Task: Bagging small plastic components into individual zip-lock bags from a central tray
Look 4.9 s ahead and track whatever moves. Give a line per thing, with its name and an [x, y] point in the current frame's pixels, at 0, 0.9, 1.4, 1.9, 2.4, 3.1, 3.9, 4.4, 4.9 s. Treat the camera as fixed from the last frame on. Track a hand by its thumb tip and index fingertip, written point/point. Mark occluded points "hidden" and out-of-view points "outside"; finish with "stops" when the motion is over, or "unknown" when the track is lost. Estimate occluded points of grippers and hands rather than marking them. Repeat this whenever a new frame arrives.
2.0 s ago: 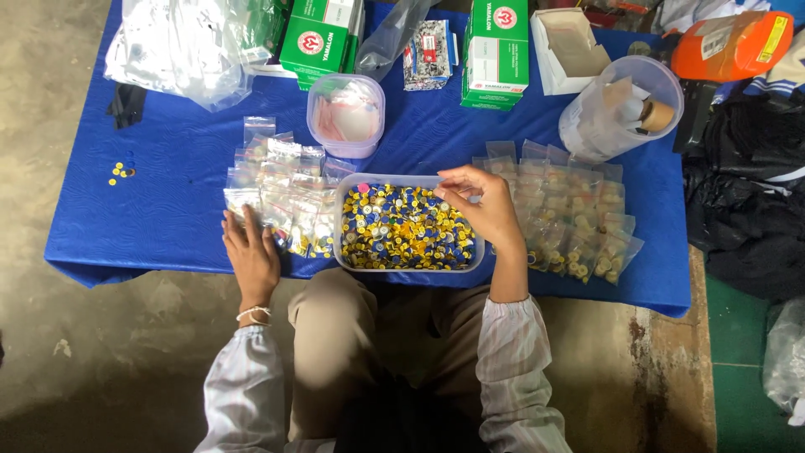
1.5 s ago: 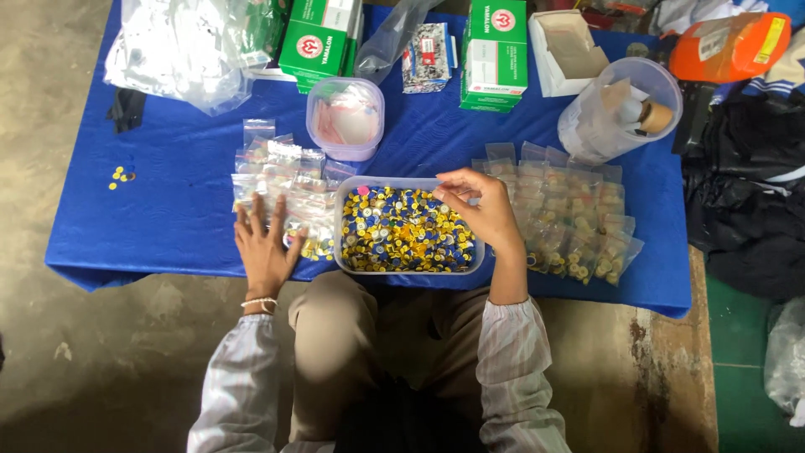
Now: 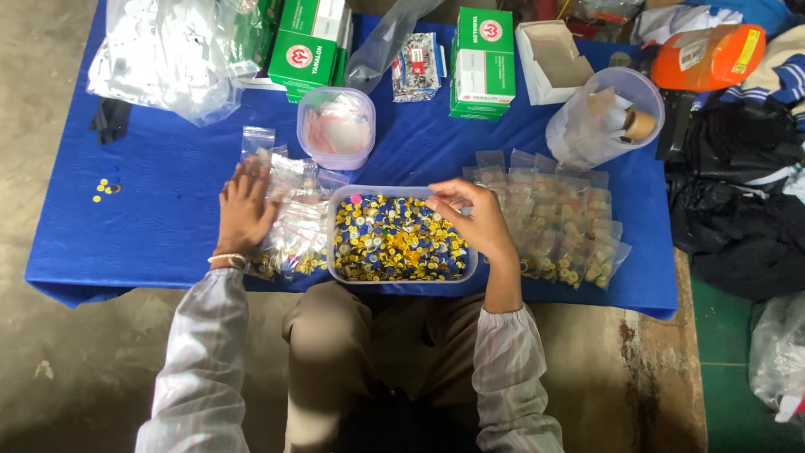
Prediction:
small clear zip-lock bag: hidden hidden [340, 116] [422, 192] [429, 196] [438, 196] [427, 183] [427, 184] [433, 180]
left hand: [281, 197]/[272, 161] [344, 149]/[334, 124] [333, 125]/[327, 115] [414, 205]/[401, 165] [410, 175]/[422, 176] [414, 196]/[424, 195] [437, 200]/[426, 199] [413, 194]/[419, 194] [420, 198]/[422, 197]
right hand: [428, 204]/[428, 187] [438, 200]/[438, 181] [460, 198]/[463, 180] [426, 228]/[428, 194] [444, 199]/[441, 195] [462, 191]/[455, 189] [426, 200]/[431, 195] [425, 200]/[429, 195] [425, 201]/[425, 193]

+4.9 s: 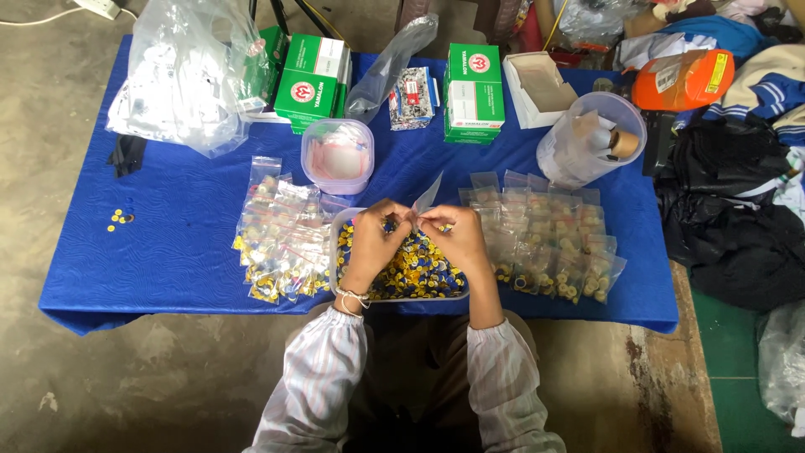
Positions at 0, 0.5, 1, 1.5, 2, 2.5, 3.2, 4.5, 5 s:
small clear zip-lock bag: [424, 203] [416, 205] [416, 207] [414, 203] [427, 207] [429, 207] [434, 221] [441, 220] [439, 226]
left hand: [413, 220]/[414, 219] [415, 220]/[418, 221] [413, 227]/[408, 230] [413, 219]/[409, 226] [400, 201]/[404, 192] [400, 209]/[402, 205] [425, 244]/[436, 185] [431, 239]/[434, 202] [447, 230]/[444, 219]
right hand: [418, 223]/[418, 216] [419, 223]/[419, 216] [421, 224]/[421, 222] [432, 215]/[420, 214] [457, 216]/[442, 210] [461, 217]/[450, 214] [438, 231]/[441, 219] [449, 229]/[459, 217] [440, 225]/[446, 222]

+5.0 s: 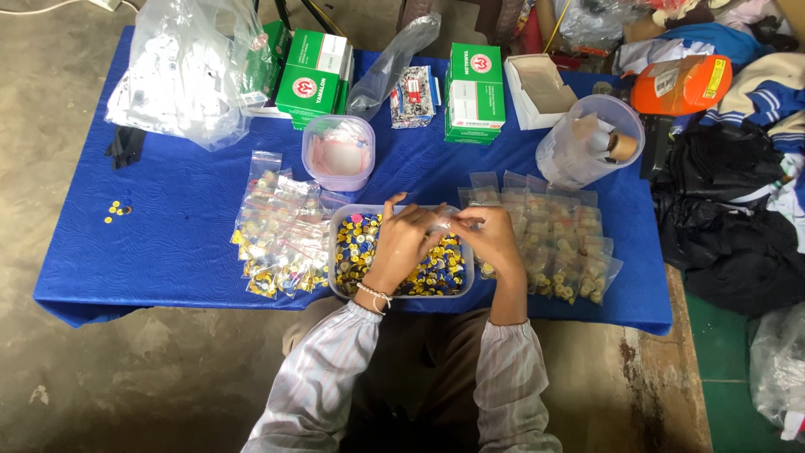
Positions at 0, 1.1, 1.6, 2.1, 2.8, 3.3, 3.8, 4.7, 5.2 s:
small clear zip-lock bag: [440, 223] [432, 218] [435, 220] [427, 216] [392, 201] [383, 204] [387, 211] [418, 225] [420, 227]
small blue plastic component: hidden hidden hidden hidden hidden hidden [417, 242] [437, 214] [436, 216]
left hand: [448, 226]/[445, 215] [426, 230]/[429, 216] [430, 231]/[435, 213] [429, 230]/[427, 208] [389, 211]/[388, 193] [381, 216]/[383, 190] [381, 213]/[390, 196] [421, 238]/[424, 211] [428, 237]/[430, 215]
right hand: [441, 221]/[447, 219] [448, 220]/[439, 216] [444, 218]/[446, 210] [434, 216]/[437, 206] [421, 250]/[419, 254] [403, 261]/[404, 252] [403, 250]/[411, 249] [430, 222]/[429, 210] [428, 221]/[428, 212]

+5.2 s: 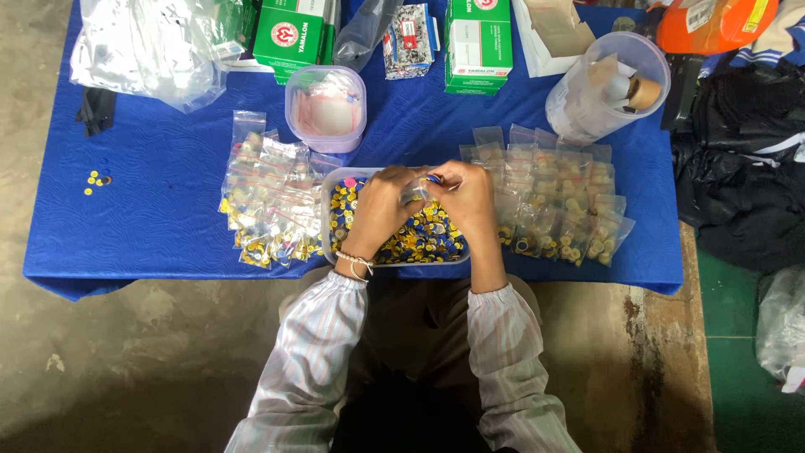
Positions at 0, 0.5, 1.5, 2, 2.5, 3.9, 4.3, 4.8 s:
small clear zip-lock bag: [416, 191] [415, 191] [407, 186] [382, 160] [377, 161] [407, 185] stops
left hand: [425, 202]/[427, 177] [428, 201]/[427, 173] [423, 201]/[418, 171] [409, 172]/[386, 143] [405, 176]/[383, 139] [417, 204]/[417, 170] [422, 205]/[420, 170] [424, 204]/[419, 170]
right hand: [424, 184]/[424, 174] [430, 188]/[424, 172] [426, 181]/[417, 164] [437, 170]/[438, 168] [399, 218]/[395, 209] [431, 193]/[428, 177] [427, 191]/[421, 175] [428, 187]/[423, 169]

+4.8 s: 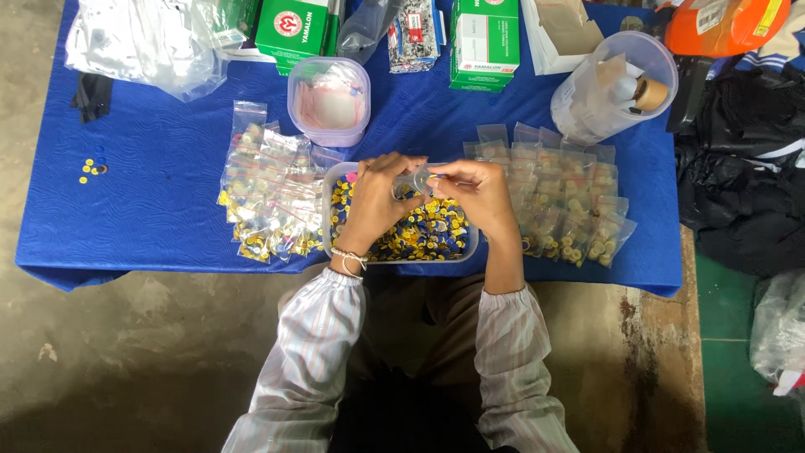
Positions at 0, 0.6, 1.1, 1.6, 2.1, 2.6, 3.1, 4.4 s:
small clear zip-lock bag: [413, 182] [412, 183] [413, 181] [413, 182] [414, 182] [390, 155] [392, 160] [418, 183]
left hand: [428, 201]/[425, 167] [428, 201]/[424, 167] [428, 201]/[422, 170] [430, 201]/[422, 173] [428, 204]/[425, 168] [410, 172]/[393, 138] [412, 182]/[396, 139] [434, 201]/[431, 165]
right hand: [433, 184]/[428, 166] [436, 179]/[431, 162] [432, 188]/[422, 169] [429, 184]/[425, 167] [432, 176]/[429, 161] [449, 174]/[441, 170] [404, 216]/[404, 208] [442, 176]/[441, 163]

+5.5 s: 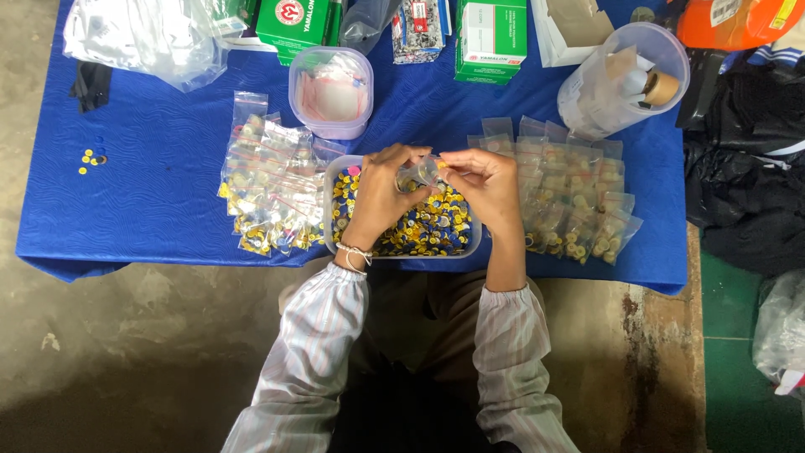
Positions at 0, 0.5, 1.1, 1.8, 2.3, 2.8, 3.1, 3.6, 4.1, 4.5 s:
small clear zip-lock bag: [418, 174] [416, 175] [421, 164] [401, 156] [401, 157] [426, 174] [424, 176] [422, 176] [423, 175] [414, 164]
left hand: [434, 192]/[432, 152] [434, 192]/[432, 151] [439, 178]/[429, 147] [420, 174]/[407, 132] [423, 175]/[410, 133] [436, 191]/[433, 152] [438, 193]/[435, 156] [437, 192]/[434, 155] [440, 191]/[436, 155] [434, 175]/[419, 144]
right hand: [445, 172]/[441, 151] [440, 175]/[437, 159] [450, 159]/[440, 143] [410, 200]/[411, 195] [408, 197]/[404, 194] [457, 173]/[452, 155] [446, 171]/[442, 155] [445, 174]/[439, 161] [439, 168]/[438, 150] [454, 153]/[449, 147]

